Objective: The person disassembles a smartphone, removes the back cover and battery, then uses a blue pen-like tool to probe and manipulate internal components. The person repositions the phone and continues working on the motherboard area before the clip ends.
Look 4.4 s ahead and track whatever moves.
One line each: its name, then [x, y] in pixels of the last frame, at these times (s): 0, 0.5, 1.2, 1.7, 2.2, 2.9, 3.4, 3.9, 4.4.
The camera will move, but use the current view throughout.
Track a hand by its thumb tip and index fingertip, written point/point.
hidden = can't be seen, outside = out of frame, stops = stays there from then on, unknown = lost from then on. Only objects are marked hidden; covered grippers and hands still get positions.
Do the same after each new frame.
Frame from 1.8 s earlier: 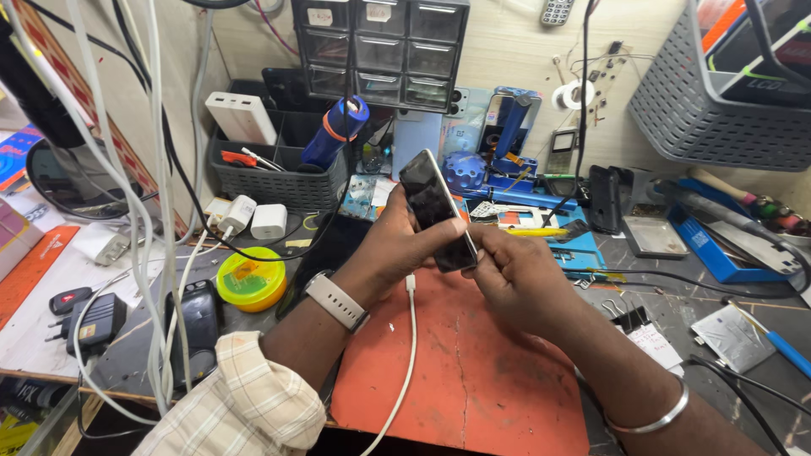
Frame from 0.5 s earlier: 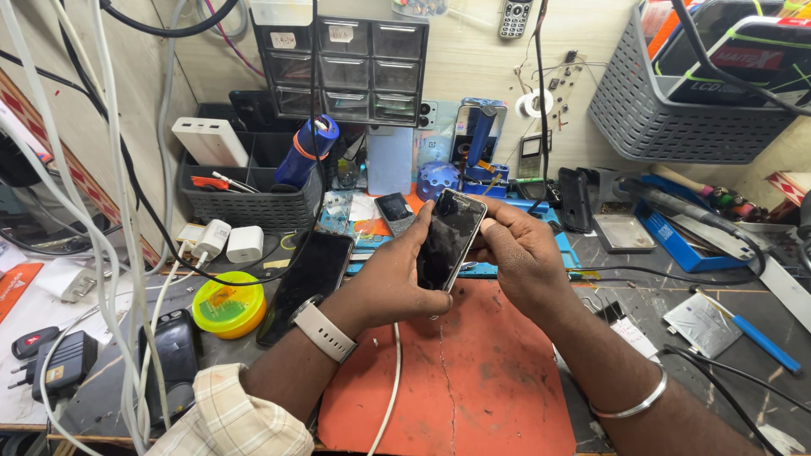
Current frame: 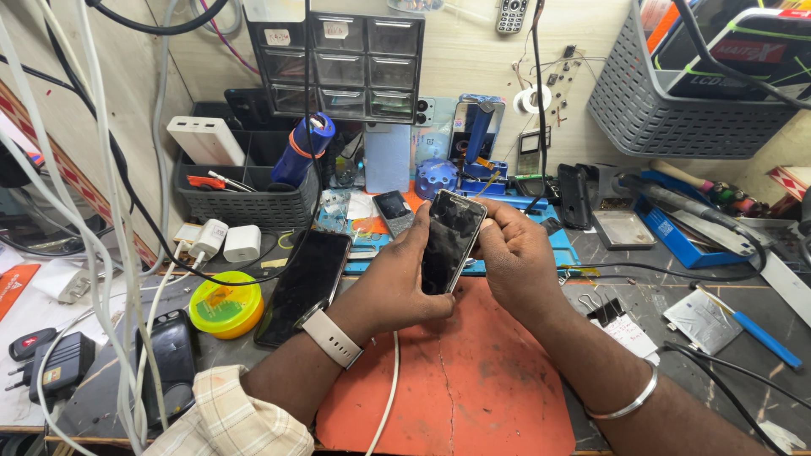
black smartphone with orange battery: [450, 243] [448, 244] [438, 267] [419, 285] [394, 326] [439, 333] [432, 335] stops
white phone back cover: [468, 248] [471, 250] [499, 285] [487, 323] stops
blue pen-like electric screwdriver: [478, 132] [478, 132] [478, 132] [478, 132] [478, 132] [478, 132] [478, 132] [475, 129] [475, 184]
left hand: [448, 303]/[426, 199] [439, 301]/[429, 199] [430, 253]/[462, 239] [410, 256]/[426, 221] [399, 275]/[406, 258] [413, 285]/[416, 273] [411, 256]/[394, 254] [413, 248]/[394, 260] [394, 202]/[409, 209]
right hand: [480, 217]/[458, 208] [485, 216]/[459, 211] [495, 210]/[479, 215] [467, 261]/[468, 261] [507, 228]/[513, 224] [515, 218]/[520, 208] [503, 219]/[507, 211] [460, 144]/[474, 144] [490, 188]/[472, 166]

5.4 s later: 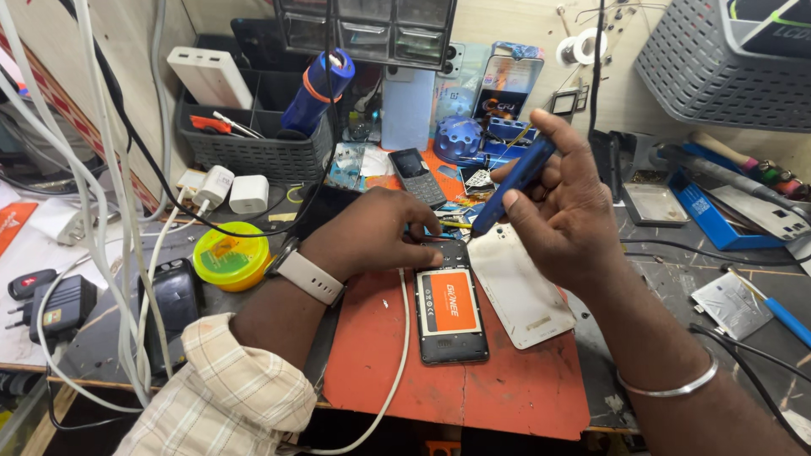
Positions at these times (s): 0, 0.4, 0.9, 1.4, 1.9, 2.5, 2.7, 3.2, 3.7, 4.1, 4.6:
blue pen-like electric screwdriver: [512, 186] [495, 204] [486, 211] [480, 223] [482, 222] [482, 224] [482, 223] [483, 223] [482, 223] [482, 224] [517, 200]
left hand: [436, 263]/[431, 235] [426, 274]/[419, 252] [428, 273]/[421, 252] [431, 258]/[420, 251] [432, 245]/[427, 238] [435, 249]/[428, 238] [436, 250]/[428, 241] [438, 251]/[429, 239] [437, 251]/[428, 242] [435, 252]/[431, 246] [453, 276]/[454, 261]
right hand: [511, 196]/[538, 115] [496, 213]/[505, 138] [486, 220]/[490, 152] [476, 234]/[475, 170] [477, 233]/[479, 169] [478, 234]/[480, 169] [477, 234]/[480, 169] [477, 234]/[480, 169] [478, 236]/[481, 171] [478, 236]/[481, 171] [508, 209]/[526, 137]

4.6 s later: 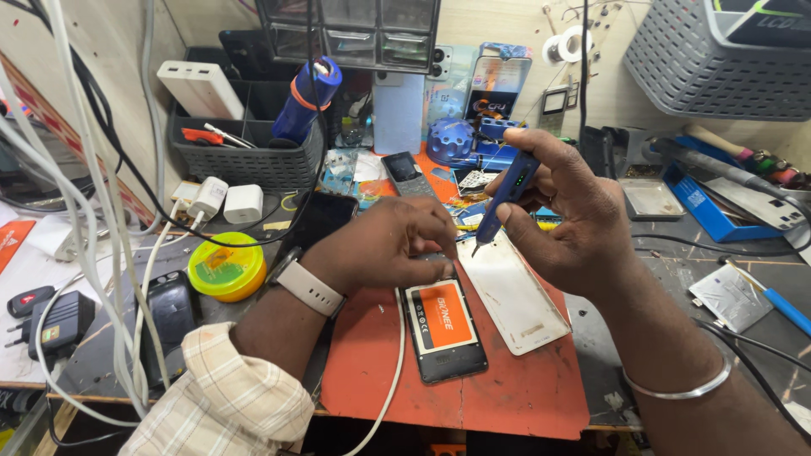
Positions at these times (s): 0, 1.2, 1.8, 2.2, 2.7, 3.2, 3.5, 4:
blue pen-like electric screwdriver: [506, 198] [472, 200] [460, 204] stops
left hand: [447, 276]/[449, 261] [411, 217]/[420, 211] [413, 221]/[420, 216] [412, 221]/[421, 215] [415, 224]/[420, 220] stops
right hand: [498, 207]/[511, 134] [469, 213]/[482, 141] [460, 215]/[461, 146] [462, 219]/[466, 150] stops

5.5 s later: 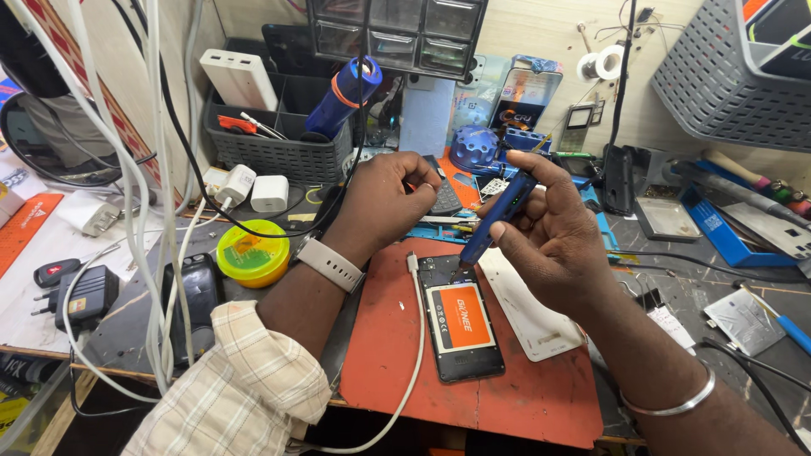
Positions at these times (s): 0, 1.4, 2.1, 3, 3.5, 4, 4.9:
blue pen-like electric screwdriver: [498, 217] [484, 235] [488, 235] [490, 234] [489, 234] [516, 211] [523, 205]
right hand: [497, 232]/[513, 159] [481, 250]/[488, 182] [483, 249]/[493, 178] [483, 250]/[492, 180] [481, 251]/[488, 180] [511, 226]/[539, 151] [521, 216]/[545, 142]

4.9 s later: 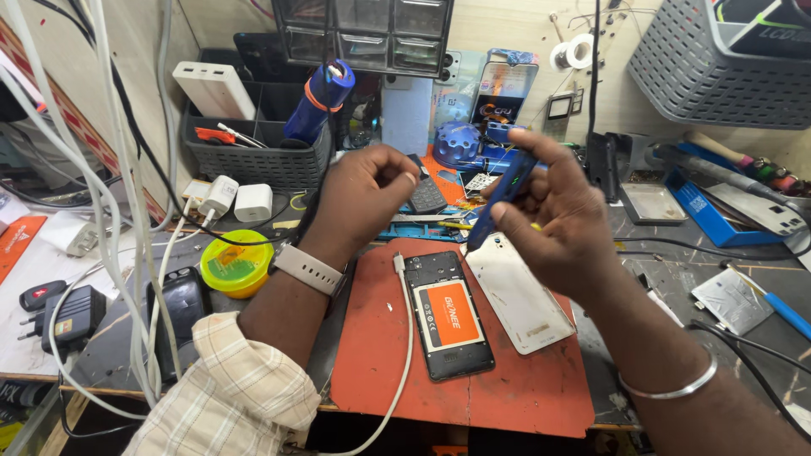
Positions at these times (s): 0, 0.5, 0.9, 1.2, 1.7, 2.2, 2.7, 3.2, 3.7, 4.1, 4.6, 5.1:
blue pen-like electric screwdriver: [499, 200] [467, 210] [450, 208] [448, 206] [449, 211] [453, 211] [465, 204] [520, 175] [496, 219] [484, 231] [489, 244] [489, 242]
left hand: [411, 178]/[412, 179] [410, 185]/[412, 183] [414, 187]/[415, 185] [414, 190]/[414, 186] [420, 195]/[419, 195] [420, 201]/[421, 197] [421, 205]/[422, 200] [466, 274]/[485, 252] [418, 184]/[417, 185] [422, 190]/[419, 192] stops
right hand: [498, 210]/[517, 136] [462, 226]/[480, 153] [450, 218]/[444, 152] [442, 218]/[435, 150] [445, 226]/[443, 155] [450, 226]/[448, 153] [463, 216]/[468, 140] [520, 181]/[534, 106] [493, 227]/[490, 159] [484, 241]/[471, 176] [489, 258]/[475, 201] [492, 254]/[478, 199]

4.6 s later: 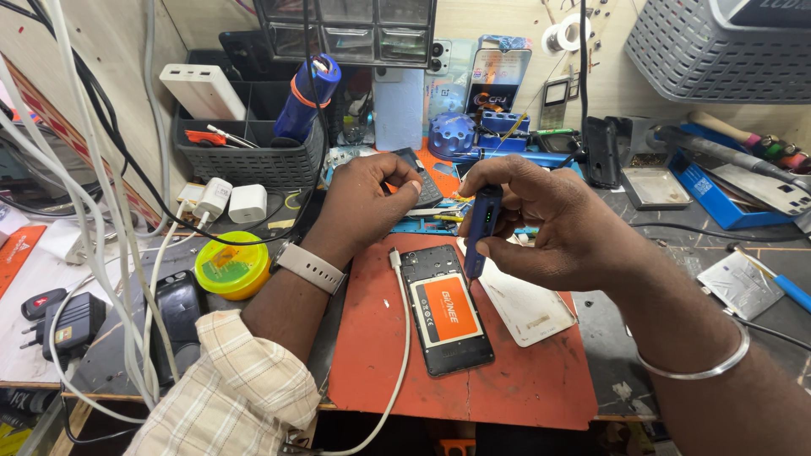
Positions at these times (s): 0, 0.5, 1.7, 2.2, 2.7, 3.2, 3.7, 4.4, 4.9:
blue pen-like electric screwdriver: [482, 232] [483, 230] [483, 230] [497, 207] [502, 218] [521, 191] [542, 161] [481, 238] [485, 248]
left hand: [417, 186]/[414, 186] [414, 188]/[412, 188] [418, 197]/[416, 193] [436, 218]/[437, 211] [438, 220]/[440, 217] [466, 275]/[465, 265] [465, 244]/[466, 228] [432, 201]/[429, 200] [433, 203]/[431, 201]
right hand: [484, 247]/[465, 189] [486, 243]/[469, 188] [486, 243]/[466, 186] [496, 222]/[486, 158] [501, 228]/[488, 165] [517, 197]/[518, 128] [535, 168]/[551, 94] [477, 252]/[463, 191] [495, 261]/[462, 211]

